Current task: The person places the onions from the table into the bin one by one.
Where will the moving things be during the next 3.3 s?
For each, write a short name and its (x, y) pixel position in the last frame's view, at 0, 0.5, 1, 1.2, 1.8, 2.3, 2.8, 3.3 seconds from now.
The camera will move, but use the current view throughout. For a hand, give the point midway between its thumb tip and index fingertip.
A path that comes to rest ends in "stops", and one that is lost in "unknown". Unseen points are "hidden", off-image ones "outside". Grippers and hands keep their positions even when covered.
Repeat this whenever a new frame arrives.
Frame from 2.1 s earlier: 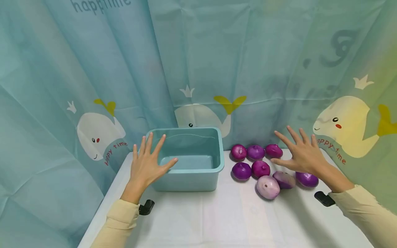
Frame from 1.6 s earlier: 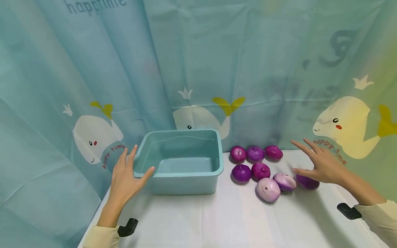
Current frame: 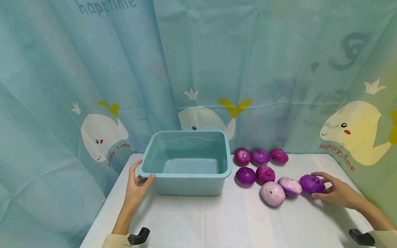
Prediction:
purple onion: (311, 185) (309, 157) (291, 127) (280, 123) (236, 129) (205, 134) (191, 138) (191, 168)
right hand: (314, 186) (311, 159) (293, 128) (281, 124) (237, 130) (204, 135) (191, 139) (193, 135)

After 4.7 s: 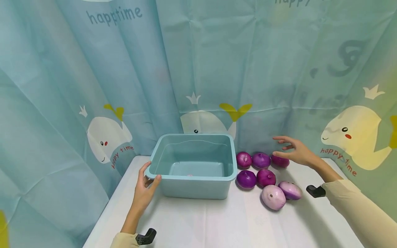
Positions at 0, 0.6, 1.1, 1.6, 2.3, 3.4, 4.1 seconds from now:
flat white and purple onion: (290, 190) (290, 190) (290, 191) (291, 190) (295, 153) (271, 130) (222, 132)
right hand: (274, 147) (291, 182) (292, 189) (293, 188) (296, 154) (271, 132) (221, 133)

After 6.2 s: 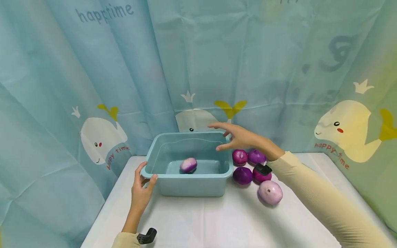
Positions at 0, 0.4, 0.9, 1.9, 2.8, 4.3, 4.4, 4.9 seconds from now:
round pale pink onion: (270, 192) (270, 192) (270, 192) (271, 190) (273, 188) (264, 117) (257, 117) (211, 128)
right hand: (213, 138) (243, 146) (269, 161) (272, 187) (273, 185) (266, 116) (260, 117) (213, 127)

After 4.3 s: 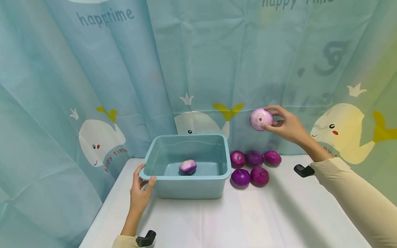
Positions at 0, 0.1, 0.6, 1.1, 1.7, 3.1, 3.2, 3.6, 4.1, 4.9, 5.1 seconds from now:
round pale pink onion: (261, 119) (254, 120) (210, 130) (185, 142) (183, 147) (170, 166) stops
right hand: (263, 119) (257, 120) (211, 129) (184, 140) (182, 144) (210, 133) (219, 133) (246, 137) (259, 144) (269, 159) (270, 160)

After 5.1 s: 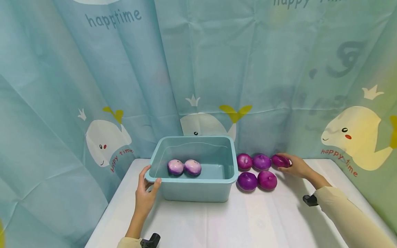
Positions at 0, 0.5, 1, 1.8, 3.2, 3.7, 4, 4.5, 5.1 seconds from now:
flat magenta onion: (280, 161) (281, 161) (281, 162) (287, 139) (263, 130) (227, 133) (212, 135) (206, 144) (218, 167)
right hand: (278, 163) (279, 162) (278, 163) (288, 142) (262, 132) (224, 134) (210, 136) (204, 145) (199, 141)

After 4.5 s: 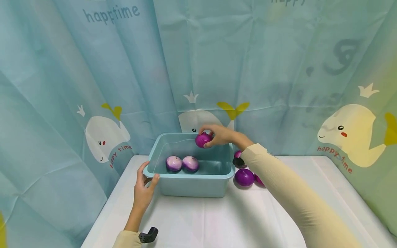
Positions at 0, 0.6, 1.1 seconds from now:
flat magenta onion: (204, 141) (215, 163) (215, 163)
right hand: (202, 141) (198, 138) (212, 133)

